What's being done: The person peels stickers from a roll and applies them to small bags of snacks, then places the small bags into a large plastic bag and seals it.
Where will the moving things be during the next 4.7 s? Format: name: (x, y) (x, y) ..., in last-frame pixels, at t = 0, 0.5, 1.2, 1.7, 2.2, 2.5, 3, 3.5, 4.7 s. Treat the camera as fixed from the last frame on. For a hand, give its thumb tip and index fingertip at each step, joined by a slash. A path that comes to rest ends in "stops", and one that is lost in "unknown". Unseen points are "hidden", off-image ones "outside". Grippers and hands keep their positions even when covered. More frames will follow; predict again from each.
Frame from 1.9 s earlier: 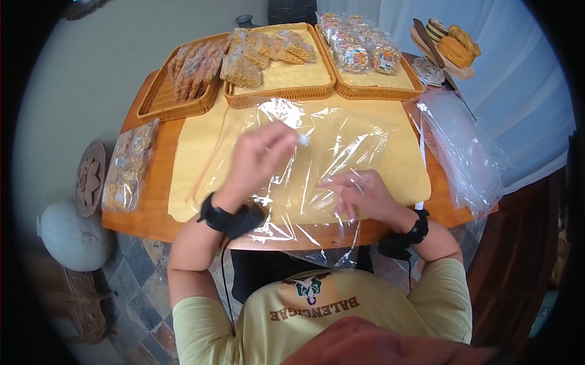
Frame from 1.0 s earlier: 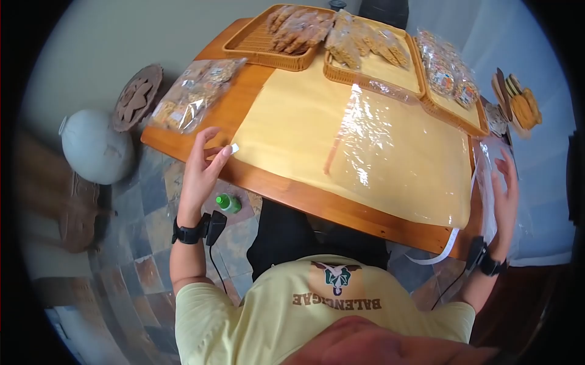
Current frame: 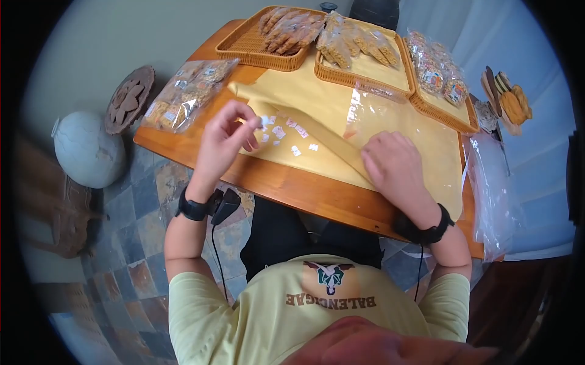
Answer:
large clear plastic bag: (407, 146) (407, 146) (407, 146) (407, 146) (407, 146) (407, 146) (413, 159) (443, 114) (410, 163)
yellow cloth mat: (352, 135) (357, 137) (358, 136) (358, 136) (355, 138) (358, 146) stops
left hand: (257, 119)/(255, 117) (299, 139)/(297, 132) (297, 131)/(295, 126) (301, 149)/(304, 131) (293, 182)/(300, 158) (301, 226)/(311, 203) (340, 124)/(375, 116) (393, 78)/(391, 78) (364, 119)/(364, 127)
right hand: (368, 157)/(373, 153) (348, 186)/(341, 138) (352, 179)/(348, 137) (351, 180)/(347, 141) (352, 212)/(333, 182) (361, 190)/(349, 169) (405, 210)/(395, 182) (496, 158)/(495, 150) (370, 149)/(371, 141)

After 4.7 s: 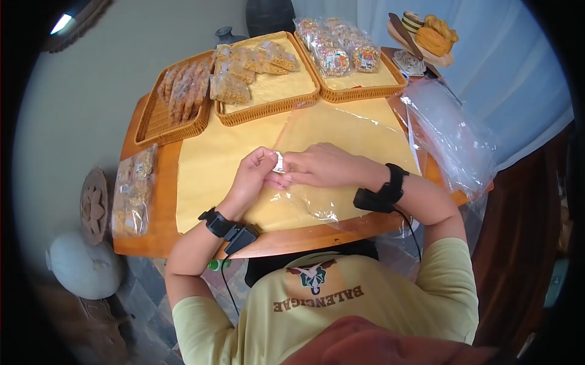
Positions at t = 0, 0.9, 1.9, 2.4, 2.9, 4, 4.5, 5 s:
large clear plastic bag: (343, 164) (326, 167) (333, 149) (330, 149) (332, 148) (352, 154) (358, 155) (350, 159)
snack packet with pink label: hidden hidden hidden hidden (169, 99) (351, 139) (356, 122) (356, 122)
left hand: (275, 152)/(280, 159) (313, 200)/(339, 180) (251, 154)/(258, 143) (178, 103)/(171, 86) (167, 98)/(162, 93) (333, 132)/(336, 138) (336, 140)/(341, 139) (302, 145)/(308, 147)
right hand: (291, 179)/(290, 170) (277, 230)/(276, 225) (291, 185)/(302, 185) (301, 198)/(307, 194) (299, 204)/(306, 200) (292, 218)/(298, 214) (292, 224)/(299, 217) (289, 223)/(294, 219)

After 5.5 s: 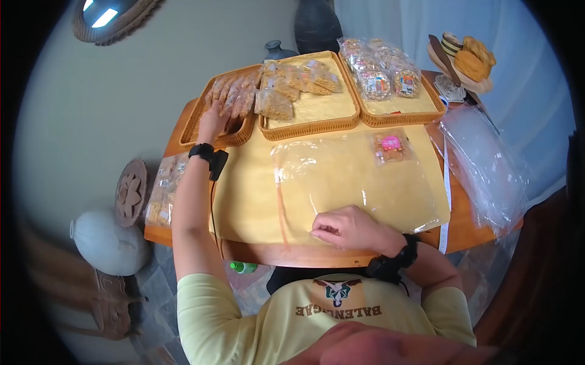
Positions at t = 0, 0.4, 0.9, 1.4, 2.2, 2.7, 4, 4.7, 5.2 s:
large clear plastic bag: (355, 187) (356, 187) (357, 186) (357, 189) (374, 188) (374, 186) (377, 184) (360, 184) (364, 184)
snack packet with pink label: hidden (225, 104) (267, 176) (320, 197) (391, 203) (406, 211) (402, 175) (409, 179) (409, 179)
left hand: (227, 109)/(222, 102) (224, 105)/(218, 102) (254, 169)/(254, 164) (303, 190)/(311, 192) (358, 207)/(366, 195) (362, 219)/(390, 202) (377, 201)/(388, 177) (267, 102)/(256, 100) (279, 105)/(271, 87)

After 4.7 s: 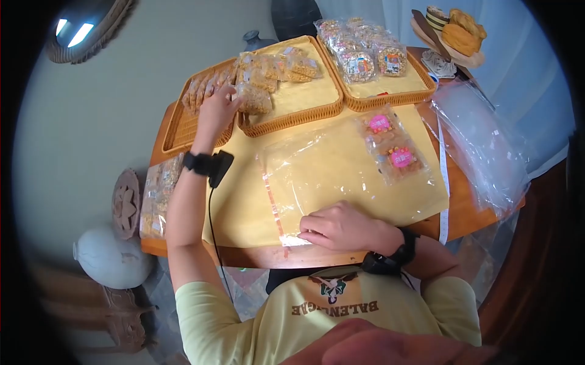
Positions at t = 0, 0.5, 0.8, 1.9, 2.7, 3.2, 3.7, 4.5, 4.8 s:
large clear plastic bag: (347, 178) (352, 177) (353, 177) (363, 183) (373, 188) (374, 184) (378, 187) (383, 190) (383, 191)
square golden snack packet: (253, 99) (261, 99) (246, 102) (378, 191) (403, 203) (408, 209) (416, 197) (430, 205) (433, 203)
left hand: (241, 98)/(231, 97) (257, 98)/(246, 81) (235, 101)/(227, 94) (362, 173)/(355, 173) (369, 196)/(407, 184) (394, 203)/(423, 201) (404, 221)/(414, 180) (410, 204)/(432, 192) (393, 204)/(423, 196)
right hand: (305, 236)/(313, 231) (306, 240)/(313, 232) (303, 240)/(313, 234) (315, 247)/(322, 242) (313, 258)/(321, 249) (315, 258)/(323, 251) (319, 258)/(326, 253) (320, 267)/(330, 262) (319, 266)/(324, 259)

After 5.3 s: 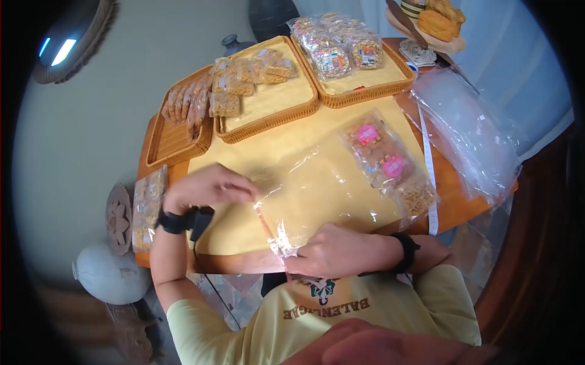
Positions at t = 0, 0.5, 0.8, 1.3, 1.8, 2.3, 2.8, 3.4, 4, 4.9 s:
large clear plastic bag: (343, 187) (349, 179) (355, 177) (348, 188) (334, 189) (345, 179) (347, 180) (353, 173) (356, 181) (349, 182)
round puffed snack packet: (333, 63) (335, 61) (337, 63) (222, 136) (305, 195) (331, 151) stops
round puffed snack packet: (367, 54) (367, 54) (367, 54) (367, 54) (367, 54) (367, 54) (367, 54) (368, 54) (320, 59) (334, 191)
left hand: (248, 199)/(256, 194) (328, 69)/(326, 49) (332, 67)/(318, 54) (201, 130)/(201, 115) (288, 186)/(299, 178) (312, 154)/(323, 150) (248, 181)/(257, 179) (363, 55)/(363, 36) (307, 70)/(299, 51) (320, 188)/(333, 169)
right hand: (295, 272)/(301, 263) (297, 249)/(306, 240) (309, 252)/(312, 245) (301, 255)/(314, 246) (291, 265)/(304, 257) (290, 264)/(307, 253) (286, 256)/(298, 247) (288, 255)/(297, 248) (292, 254)/(301, 247) (287, 257)/(297, 250)

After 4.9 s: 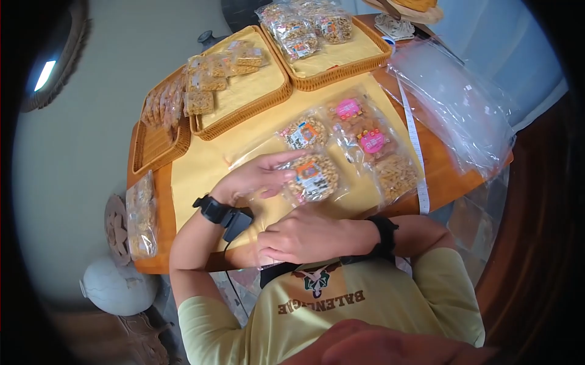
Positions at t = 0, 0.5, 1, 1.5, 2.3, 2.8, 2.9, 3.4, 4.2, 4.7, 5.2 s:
large clear plastic bag: (324, 166) (322, 169) (313, 169) (319, 159) (309, 180) (322, 181) (323, 180) (319, 183) (328, 180) (328, 180) (334, 188)
round puffed snack packet: (312, 177) (329, 176) (335, 179) (335, 179) (335, 179) (335, 179) (335, 179) (335, 179) (335, 179) (335, 179) (347, 193)
square golden snack packet: (249, 59) (249, 59) (249, 59) (249, 60) (207, 225) (283, 214) (280, 212) (293, 221) (352, 200) (358, 211) (363, 222)
left hand: (295, 176)/(309, 154) (315, 172)/(322, 148) (212, 162)/(221, 154) (250, 69)/(250, 42) (206, 248)/(217, 211) (285, 232)/(310, 206) (284, 230)/(309, 200) (295, 245)/(327, 211) (337, 212)/(371, 195) (327, 223)/(362, 194) (329, 220)/(351, 198)
right hand: (267, 250)/(277, 242) (265, 250)/(271, 241) (268, 250)/(278, 244) (269, 250)/(281, 241) (269, 251)/(283, 241) (271, 248)/(260, 236) (271, 247)/(266, 238) (272, 255)/(276, 248) (274, 265)/(280, 258) (274, 266)/(284, 259) (275, 278)/(284, 266)

